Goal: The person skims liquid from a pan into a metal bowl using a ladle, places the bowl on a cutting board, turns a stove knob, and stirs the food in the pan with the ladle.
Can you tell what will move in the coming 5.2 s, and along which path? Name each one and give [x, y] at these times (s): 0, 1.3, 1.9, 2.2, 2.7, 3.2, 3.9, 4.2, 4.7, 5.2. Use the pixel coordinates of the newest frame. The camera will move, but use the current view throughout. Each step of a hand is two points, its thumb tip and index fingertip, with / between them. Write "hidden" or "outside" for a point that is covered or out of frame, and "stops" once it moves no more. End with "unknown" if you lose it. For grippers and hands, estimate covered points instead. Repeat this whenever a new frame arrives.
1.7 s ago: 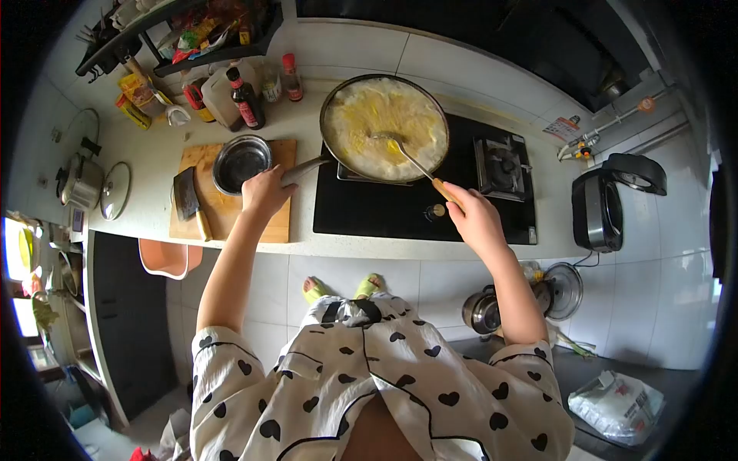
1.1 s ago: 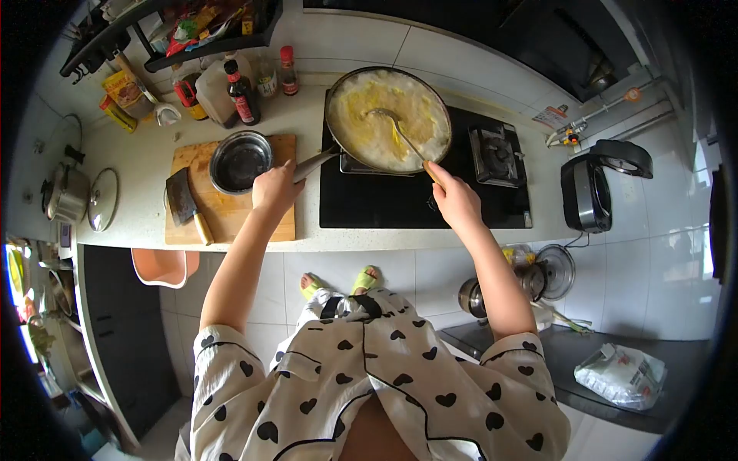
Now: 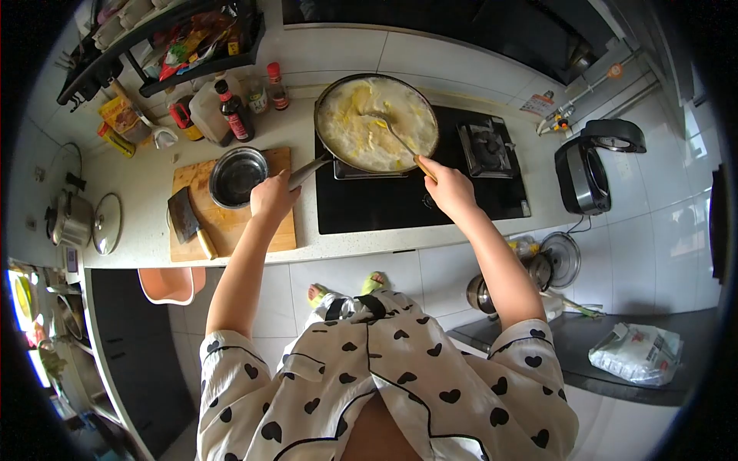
metal ladle with wooden handle: [406, 145] [398, 149] [410, 148] [418, 156] stops
left hand: [299, 188]/[288, 180] [299, 189]/[286, 178] [342, 180]/[338, 161] [343, 180]/[349, 165] [370, 216]/[368, 201] [394, 230]/[395, 218] [389, 230]/[391, 216] [383, 232]/[387, 219] stops
right hand: [428, 178]/[422, 158] [425, 186]/[418, 163] [442, 184]/[445, 161] [396, 187]/[398, 169] [407, 203]/[394, 194] [424, 213]/[426, 197] [427, 203]/[437, 190] [428, 199]/[436, 193] stops

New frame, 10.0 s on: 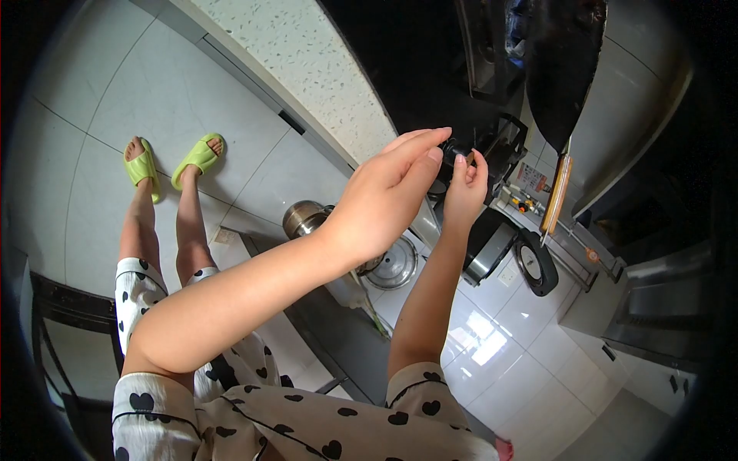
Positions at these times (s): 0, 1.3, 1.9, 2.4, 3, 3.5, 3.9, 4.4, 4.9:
metal ladle with wooden handle: [568, 151] [568, 151] [568, 151] [592, 141] [607, 148] [613, 187] [604, 162] [591, 114] [587, 120]
left hand: [434, 154]/[441, 135] [675, 322]/[666, 221] unknown
right hand: [459, 157]/[471, 151] [602, 304]/[642, 264] [578, 236]/[608, 226] [576, 212]/[598, 194] [596, 226]/[607, 201] [599, 267]/[612, 241] [592, 241]/[608, 214] [587, 176]/[599, 157] [586, 177]/[593, 159]

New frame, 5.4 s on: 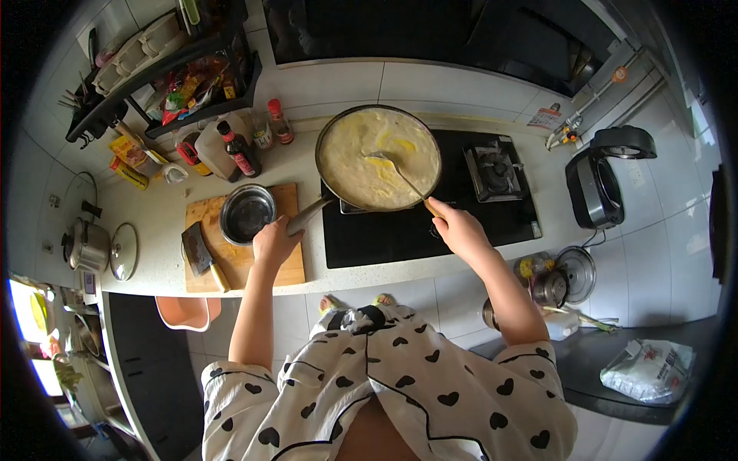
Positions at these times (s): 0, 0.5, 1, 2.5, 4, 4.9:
metal ladle with wooden handle: [413, 187] [417, 205] [400, 183] [387, 179] [423, 160] [409, 169]
right hand: [436, 219]/[432, 199] [445, 234]/[437, 212] [423, 214]/[418, 194] [407, 203]/[405, 193] [442, 195]/[445, 177] [429, 197]/[426, 181]

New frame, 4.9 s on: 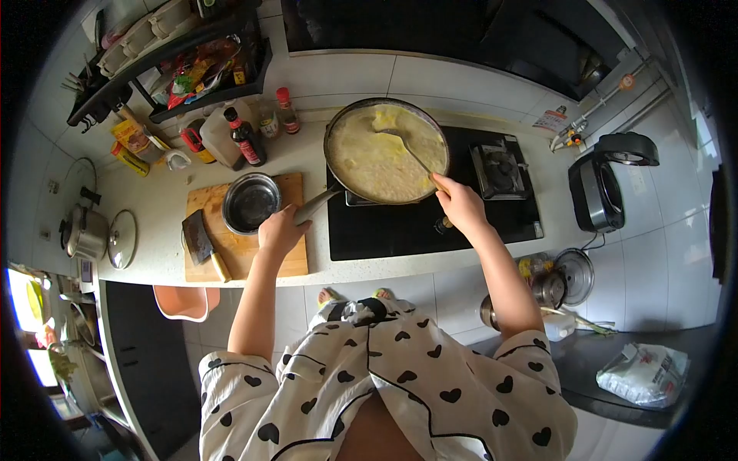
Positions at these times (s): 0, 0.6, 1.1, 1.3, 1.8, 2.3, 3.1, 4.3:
metal ladle with wooden handle: [420, 163] [429, 189] [413, 186] [405, 179] [409, 155] [440, 157] [430, 197] [425, 176]
right hand: [439, 191]/[436, 175] [460, 216]/[454, 199] [441, 215]/[434, 198] [431, 207]/[424, 189] [427, 181]/[423, 164] [458, 181]/[456, 166] [467, 209]/[457, 205] [450, 219]/[451, 197]

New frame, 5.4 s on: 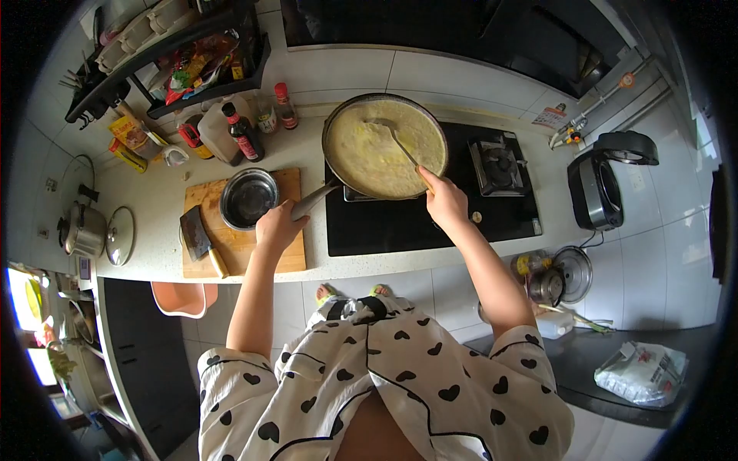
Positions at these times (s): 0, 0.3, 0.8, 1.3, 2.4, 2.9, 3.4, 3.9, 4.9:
metal ladle with wooden handle: [408, 154] [413, 168] [422, 188] [411, 187] [420, 160] [424, 175] [433, 187] [432, 173] [413, 156]
right hand: [431, 190]/[423, 167] [441, 205]/[429, 181] [453, 226]/[443, 201] [440, 223]/[431, 200] [438, 192]/[435, 172] [447, 210]/[441, 188] [463, 218]/[454, 197] [461, 205]/[452, 184] [430, 186]/[426, 165]

